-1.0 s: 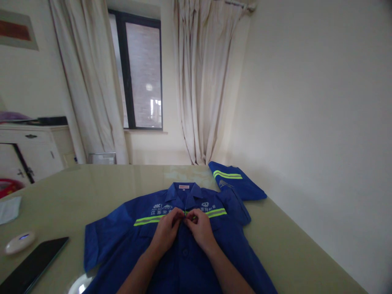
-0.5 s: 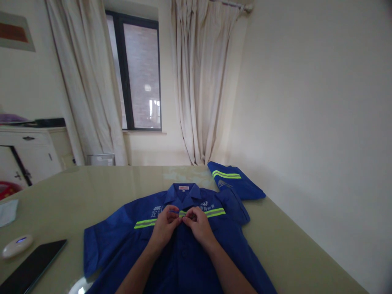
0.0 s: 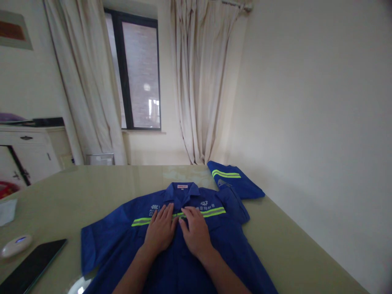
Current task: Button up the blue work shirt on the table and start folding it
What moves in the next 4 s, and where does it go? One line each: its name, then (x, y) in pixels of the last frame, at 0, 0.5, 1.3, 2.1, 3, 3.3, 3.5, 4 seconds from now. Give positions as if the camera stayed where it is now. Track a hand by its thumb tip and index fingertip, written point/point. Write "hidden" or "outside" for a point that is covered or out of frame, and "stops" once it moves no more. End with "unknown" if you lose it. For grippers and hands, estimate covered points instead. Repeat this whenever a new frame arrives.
blue short-sleeved work shirt: (181, 249) (181, 246) (178, 251) (179, 243) (177, 252) (177, 252) (177, 255) (178, 266)
left hand: (175, 217)/(177, 208) (123, 213)/(115, 213) (149, 211)/(150, 195) (156, 220)/(154, 206) (134, 281)/(143, 257) unknown
right hand: (181, 220)/(180, 210) (166, 221)/(176, 202) (166, 214)/(173, 202) (220, 183)/(221, 187) unknown

